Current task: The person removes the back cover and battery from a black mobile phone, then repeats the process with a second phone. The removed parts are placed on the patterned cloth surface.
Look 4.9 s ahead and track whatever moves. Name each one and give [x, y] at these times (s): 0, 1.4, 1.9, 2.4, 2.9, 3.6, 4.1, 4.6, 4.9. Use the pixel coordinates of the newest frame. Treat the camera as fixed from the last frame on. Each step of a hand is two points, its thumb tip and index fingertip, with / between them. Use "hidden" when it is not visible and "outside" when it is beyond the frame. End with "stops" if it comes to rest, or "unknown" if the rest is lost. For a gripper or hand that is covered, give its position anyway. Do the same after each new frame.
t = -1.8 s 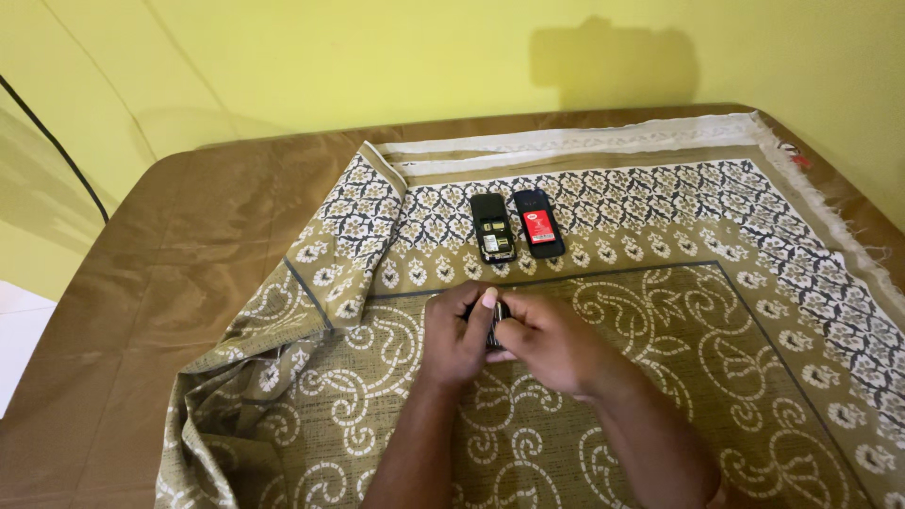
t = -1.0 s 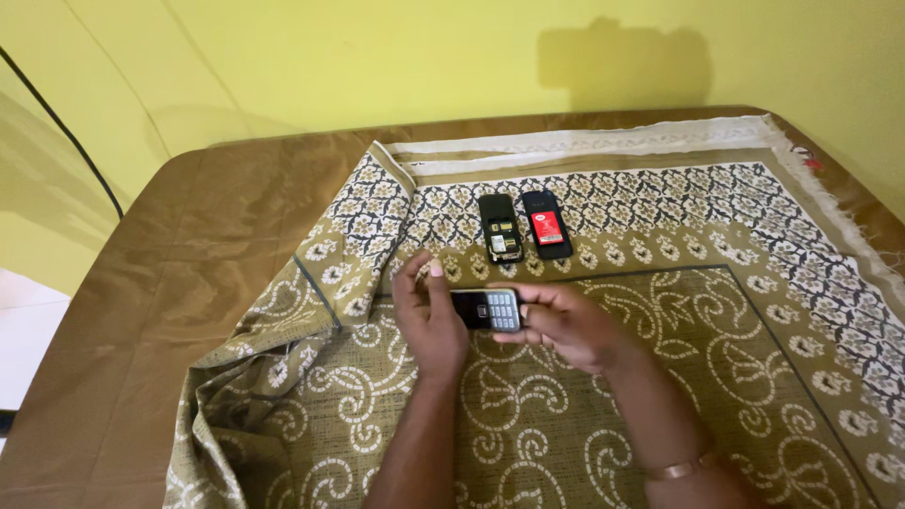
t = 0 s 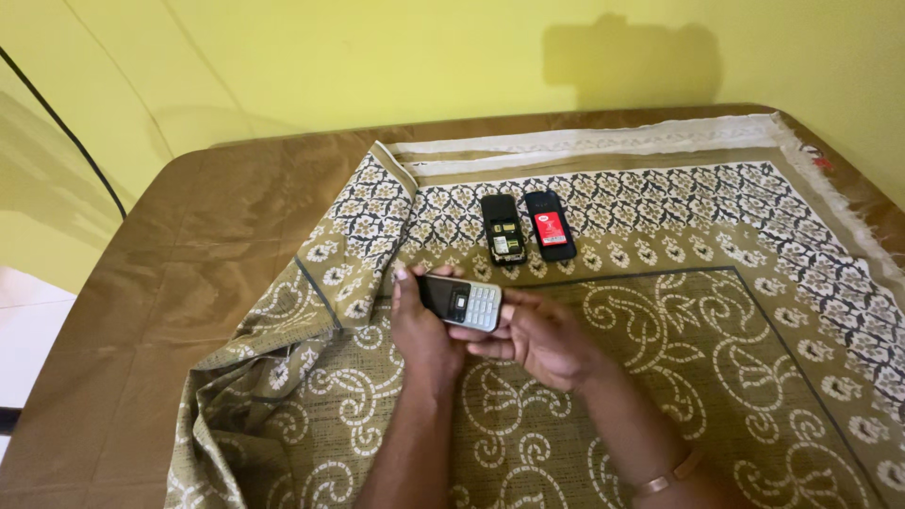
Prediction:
left hand: [396, 277]/[422, 270] [396, 267]/[438, 262] [394, 268]/[435, 252] [419, 265]/[472, 269] [419, 262]/[474, 268] [415, 263]/[433, 256] [438, 260]/[451, 267] [443, 262]/[454, 264] [449, 269]/[450, 261]
right hand: [513, 298]/[468, 294] [486, 320]/[461, 286] [474, 338]/[468, 298] [488, 325]/[495, 308] [488, 325]/[493, 308] [484, 337]/[472, 310] [490, 336]/[482, 300] [488, 339]/[480, 301] [494, 332]/[474, 304]

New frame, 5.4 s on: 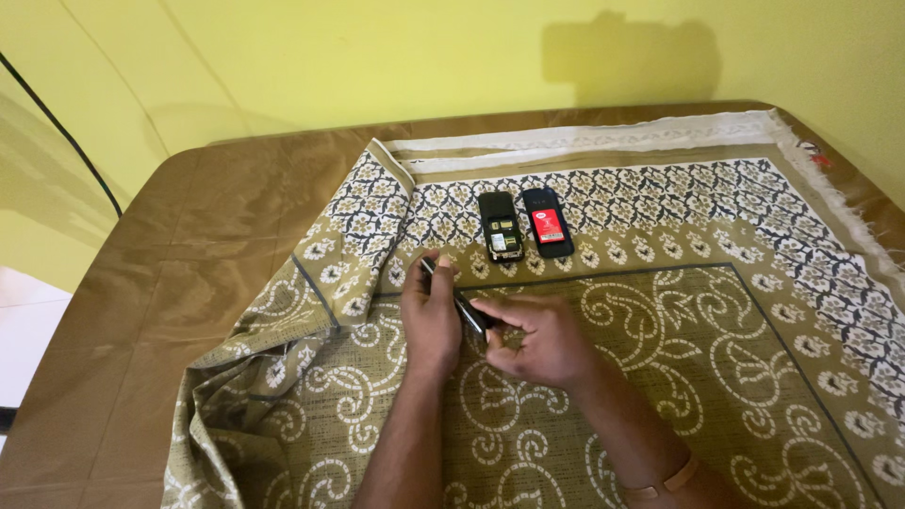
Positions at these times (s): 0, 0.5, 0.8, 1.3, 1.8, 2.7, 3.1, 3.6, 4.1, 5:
black phone with silver keypad: [457, 301] [453, 299] [447, 299] [465, 308] [466, 310] [477, 287] [478, 291] [477, 295] [484, 305] [484, 302]
left hand: [441, 266]/[444, 255] [427, 264]/[449, 272] [411, 262]/[431, 264] [463, 273]/[509, 297] [465, 272]/[509, 298] [482, 275]/[467, 244] [487, 281]/[479, 256] [491, 292]/[485, 261] [510, 312]/[498, 258] [499, 299]/[493, 262]
right hand: [491, 333]/[471, 299] [487, 333]/[471, 302] [489, 335]/[473, 300] [485, 327]/[491, 305] [484, 326]/[488, 306] [498, 304]/[494, 273] [507, 305]/[496, 278] [512, 321]/[497, 285] [511, 331]/[491, 276] [507, 332]/[488, 273]

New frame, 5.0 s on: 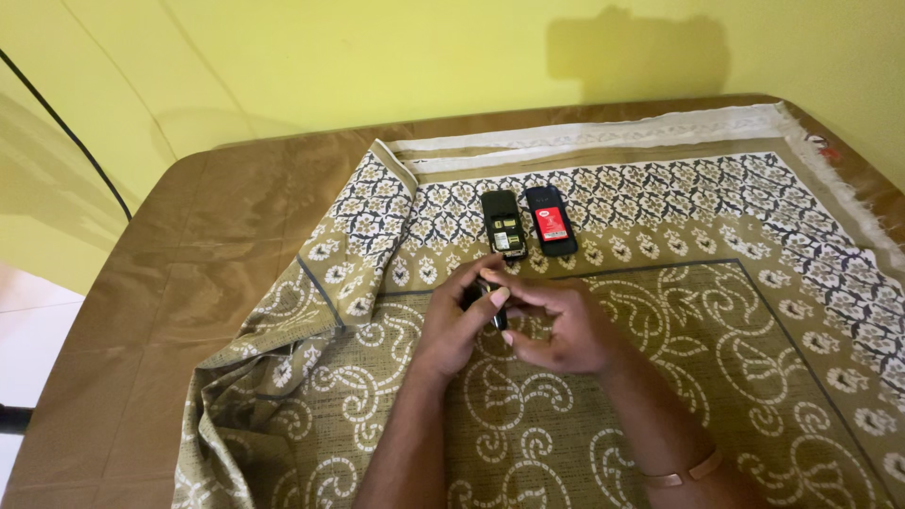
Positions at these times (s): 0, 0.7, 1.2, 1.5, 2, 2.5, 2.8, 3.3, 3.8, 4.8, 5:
right hand: [509, 330]/[489, 271] [511, 332]/[493, 277] [513, 316]/[488, 272] [510, 315]/[487, 273] [512, 314]/[487, 275] [513, 322]/[488, 277] [513, 322]/[488, 275] [508, 325]/[485, 277] [504, 323]/[483, 282] [513, 317]/[487, 279] [510, 309]/[489, 274]

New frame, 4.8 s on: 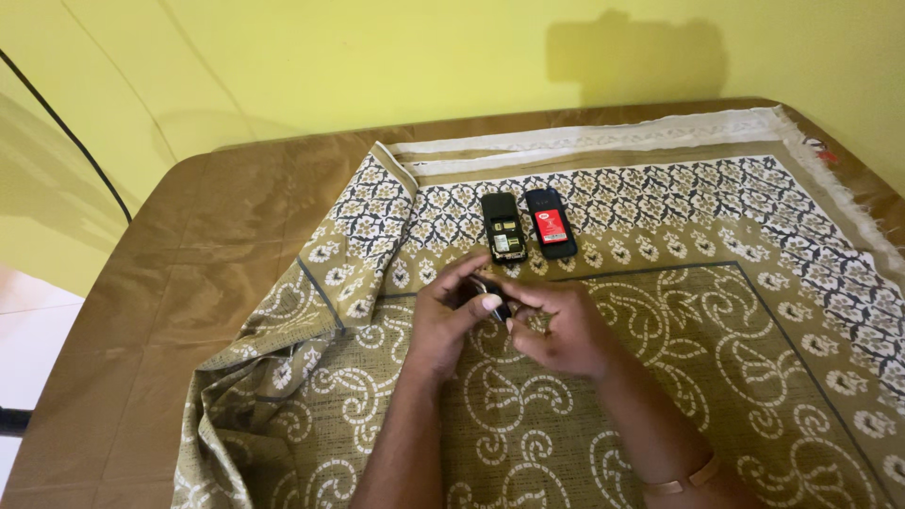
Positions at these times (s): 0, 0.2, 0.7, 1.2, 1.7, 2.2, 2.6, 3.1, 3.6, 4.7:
black phone with silver keypad: [486, 296] [484, 290] [465, 291] [466, 307] [471, 306] stops
left hand: [499, 299]/[488, 258] [501, 303]/[485, 255] [461, 278]/[443, 238] [456, 272]/[456, 243] [462, 276]/[464, 252] stops
right hand: [515, 319]/[490, 280] [512, 311]/[491, 276] [498, 331]/[481, 295] [491, 359]/[480, 300] [498, 351]/[481, 298] [504, 343]/[484, 301] [505, 340]/[487, 299] [503, 334]/[488, 300] [498, 325]/[488, 306] [504, 337]/[480, 304]

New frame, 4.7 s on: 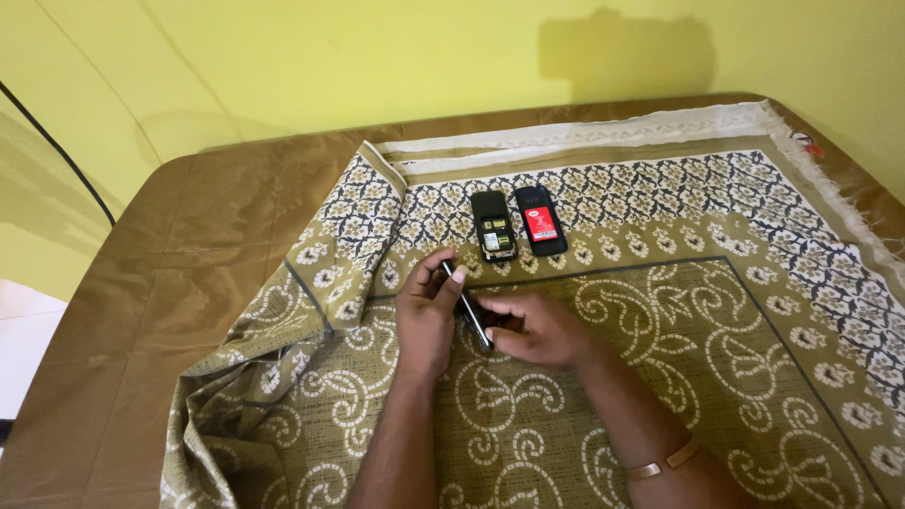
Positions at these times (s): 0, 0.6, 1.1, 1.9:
right hand: [496, 336]/[471, 304] [486, 320]/[482, 304] [497, 334]/[479, 298] [491, 334]/[472, 303]

